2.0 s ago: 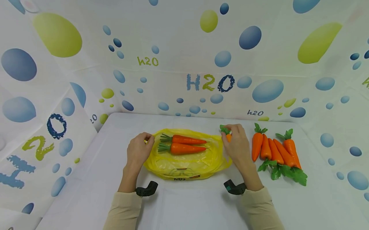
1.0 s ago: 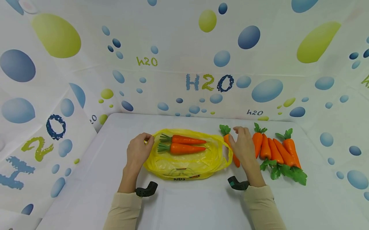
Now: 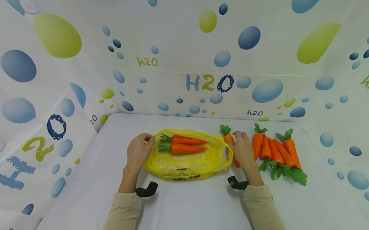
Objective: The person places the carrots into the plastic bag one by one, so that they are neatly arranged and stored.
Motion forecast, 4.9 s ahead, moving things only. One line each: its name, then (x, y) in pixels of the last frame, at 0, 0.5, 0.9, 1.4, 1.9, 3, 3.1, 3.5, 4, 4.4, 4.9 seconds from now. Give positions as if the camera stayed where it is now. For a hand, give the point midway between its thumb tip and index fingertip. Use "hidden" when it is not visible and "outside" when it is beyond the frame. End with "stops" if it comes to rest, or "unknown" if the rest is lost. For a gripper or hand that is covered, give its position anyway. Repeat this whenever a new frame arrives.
light orange carrot with broad leaves: (232, 146) (232, 146) (231, 146) (232, 146) (232, 145) (236, 138) (236, 137) (236, 133) (235, 128) (229, 127) (220, 128)
right hand: (226, 138) (227, 141) (226, 142) (227, 143) (227, 143) (232, 136) (232, 135) (233, 132) (231, 128) (226, 126) (217, 127)

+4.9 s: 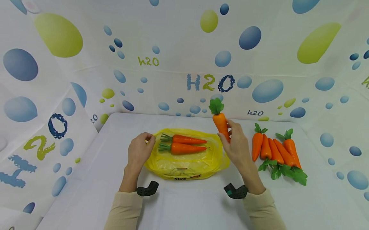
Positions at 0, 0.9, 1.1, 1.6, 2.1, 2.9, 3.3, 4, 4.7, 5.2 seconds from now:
light orange carrot with broad leaves: (222, 127) (199, 137) (193, 140) (187, 146) (185, 152) (184, 158) stops
right hand: (218, 127) (195, 138) (190, 142) (184, 149) (181, 155) (179, 159) (180, 159) (181, 157) (185, 150) (193, 142)

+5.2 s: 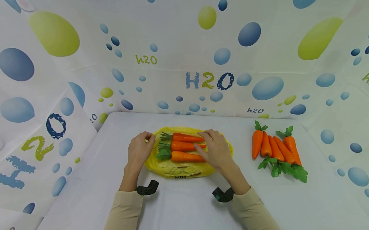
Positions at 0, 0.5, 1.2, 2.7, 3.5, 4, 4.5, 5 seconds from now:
right hand: (192, 140) (203, 133) (219, 126) (240, 129) (247, 135) (250, 140) (252, 142) (250, 144)

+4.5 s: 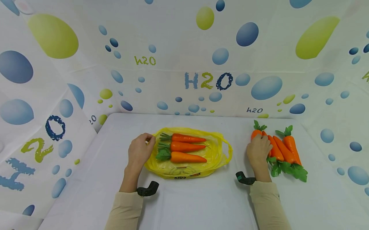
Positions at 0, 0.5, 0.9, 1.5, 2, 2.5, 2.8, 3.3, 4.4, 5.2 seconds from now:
orange carrot with thin leaves: (255, 141) (251, 139) (249, 138) (249, 136) (247, 133) (247, 132) (245, 129) (242, 123) (220, 124) (193, 142)
right hand: (252, 141) (249, 143) (249, 142) (247, 137) (245, 136) (245, 135) (244, 133) (240, 126) (217, 128) (193, 145)

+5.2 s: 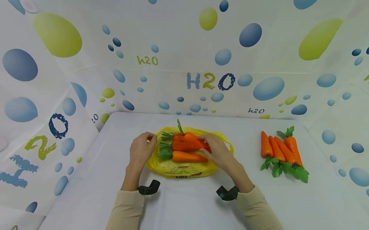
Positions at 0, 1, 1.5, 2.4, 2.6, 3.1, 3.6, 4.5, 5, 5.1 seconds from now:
orange carrot with thin leaves: (195, 142) (187, 156) (185, 164) stops
right hand: (194, 145) (185, 159) (184, 166) (186, 166) (185, 166) (187, 159) (203, 141) (233, 126) (243, 126) (244, 126)

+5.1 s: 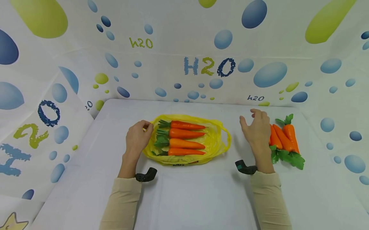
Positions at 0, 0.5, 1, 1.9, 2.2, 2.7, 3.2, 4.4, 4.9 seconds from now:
orange carrot with green leaves: hidden hidden hidden (258, 130) (257, 130) (252, 127) (249, 121) (236, 114) (229, 113)
right hand: (243, 114) (249, 118) (252, 124) (254, 132) (252, 132) (248, 129) (246, 125) (236, 117) (230, 117)

